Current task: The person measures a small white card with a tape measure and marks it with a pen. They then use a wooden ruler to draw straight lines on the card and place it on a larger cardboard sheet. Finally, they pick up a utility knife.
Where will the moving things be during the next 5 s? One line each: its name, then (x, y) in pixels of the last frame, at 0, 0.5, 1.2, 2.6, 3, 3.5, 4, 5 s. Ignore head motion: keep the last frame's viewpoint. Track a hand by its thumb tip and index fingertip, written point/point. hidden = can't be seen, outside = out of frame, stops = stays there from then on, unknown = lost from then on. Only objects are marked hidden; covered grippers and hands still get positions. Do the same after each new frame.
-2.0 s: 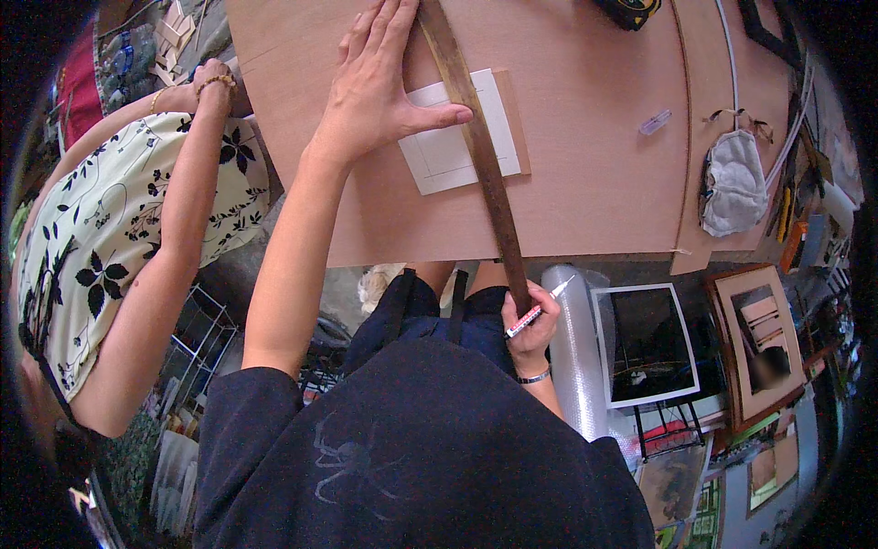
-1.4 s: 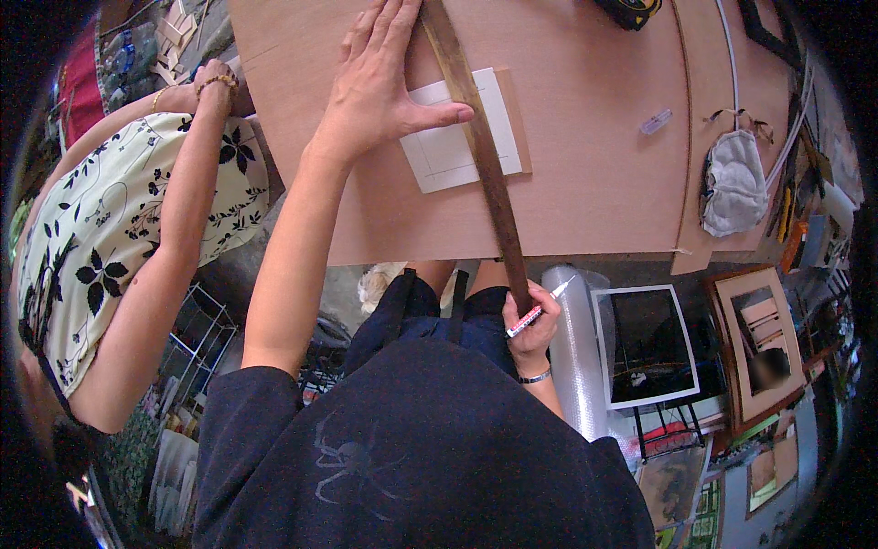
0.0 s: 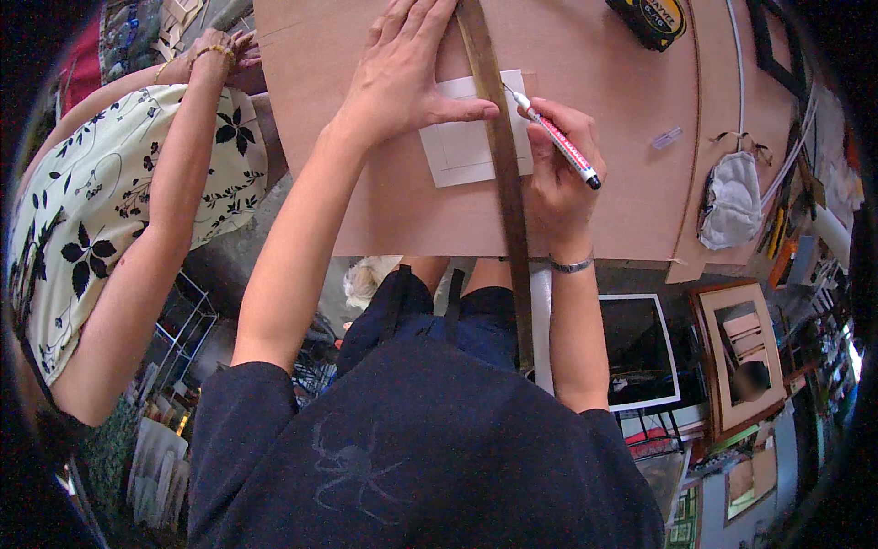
long wooden ruler: (505, 158) (505, 160) (517, 127) (517, 127) (517, 127) (517, 127) (490, 67) (612, 67)
white marker pen with red label: (554, 136) (560, 214) (689, 148) (582, 453) (538, 436) (772, 235) hidden hidden
white card with drawn lines and black back: (472, 132) (472, 132) (472, 132) (472, 132) (472, 132) (477, 121) (487, 120) (455, 44)
left hand: (490, 113)/outside (488, 115)/outside (444, 68)/(425, 31) (565, 439)/(549, 408) (527, 422)/(491, 416) (461, 183)/(432, 126) (480, 168)/(478, 89) (434, 87)/(427, 15)
right hand: (527, 125)/(536, 108) (535, 200)/(544, 183) (651, 129)/(676, 127) (601, 496)/(590, 438) (508, 447)/(530, 435) (771, 250)/(759, 231) (506, 267)/(527, 267) (638, 288)/(654, 293)

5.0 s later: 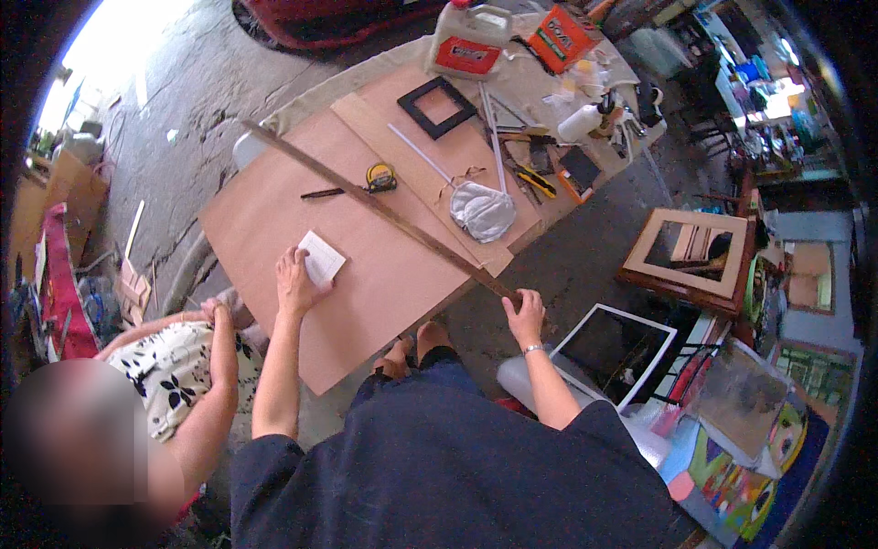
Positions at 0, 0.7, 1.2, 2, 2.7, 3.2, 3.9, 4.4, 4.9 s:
white card with drawn lines and black back: (321, 258) (391, 304) (409, 285) (456, 262) (340, 332) (361, 324) (386, 288) (372, 283) (367, 288)
plain white card with black back: (579, 167) (579, 167) (594, 169) (584, 168) (386, 285) (378, 287) hidden hidden hidden
small plywood square: (367, 265) (367, 265) (367, 265) (367, 265) (367, 265) (317, 248) (303, 208) stops
yellow and black utility knife: (535, 180) (535, 180) (535, 180) (535, 180) (535, 180) (535, 180) (535, 180) (540, 189) (565, 221)
left hand: (325, 282)/(304, 251) (349, 306)/(409, 286) (354, 313)/(406, 270) (412, 286)/(457, 239) (325, 350)/(336, 325) (381, 347)/(344, 320) (398, 311)/(372, 284) (399, 295)/(368, 270) (563, 225)/(565, 210)
right hand: (505, 300)/(520, 293) (516, 304)/(522, 300) (580, 180)/(584, 189) (592, 166)/(597, 170) (417, 291)/(405, 279) (335, 258)/(307, 230) (539, 194)/(546, 182) (540, 198)/(543, 191) (578, 220)/(556, 239)

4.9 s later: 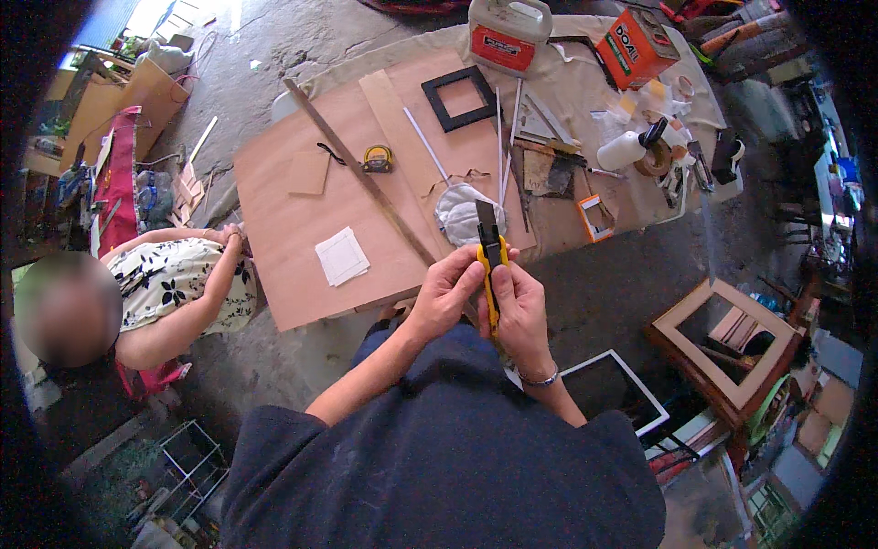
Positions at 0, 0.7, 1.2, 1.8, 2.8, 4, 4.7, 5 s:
yellow and black utility knife: (491, 261) (478, 277) (471, 286) (415, 281) (439, 294) (274, 450) (208, 420) (194, 388)
left hand: (481, 265)/(501, 248) (479, 289)/(489, 273) (469, 280)/(492, 274) (400, 260)/(429, 270) (436, 294)/(447, 315) (260, 453)/(263, 445) (200, 420)/(199, 414) (184, 388)/(185, 380)
right hand: (500, 265)/(476, 276) (494, 278)/(479, 308) (480, 283)/(463, 308) (458, 297)/(460, 299) (795, 219)/(780, 165) (127, 521)/(123, 513) (181, 392)/(182, 386) (150, 350)/(153, 346)

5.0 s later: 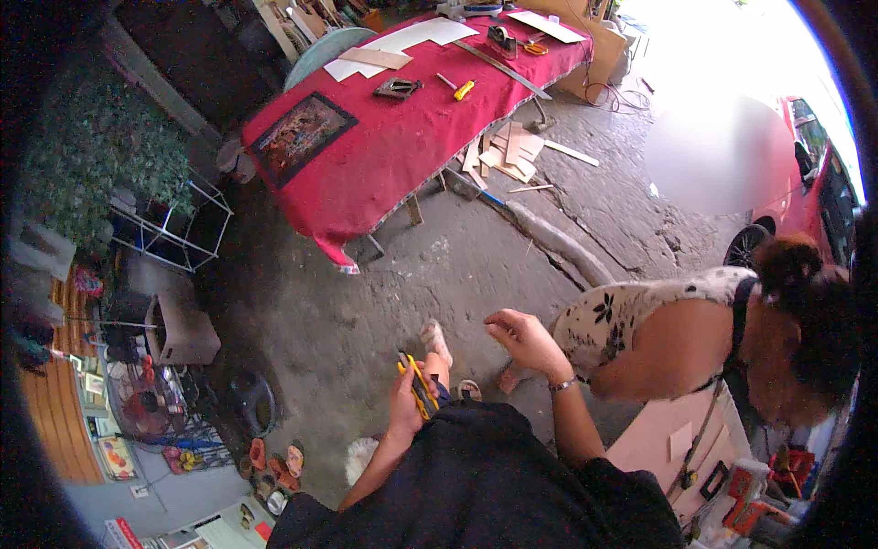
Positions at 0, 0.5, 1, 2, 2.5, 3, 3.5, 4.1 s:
yellow and black utility knife: (418, 384) (454, 207) (541, 162) (655, 77) (630, 54) (593, 25) (577, 18) (530, 1)
left hand: (408, 366)/(421, 364) (456, 191)/(464, 195) (549, 154)/(553, 163) (659, 74)/(660, 80) (630, 50)/(631, 55) (593, 23)/(594, 25) (578, 16)/(577, 19) outside/(531, 1)
right hand: (491, 329)/(492, 324) (577, 184)/(575, 192) (619, 204)/(616, 211) (684, 118)/(682, 123) (659, 68)/(660, 71) (618, 35)/(618, 38) (576, 17)/(576, 18) outside

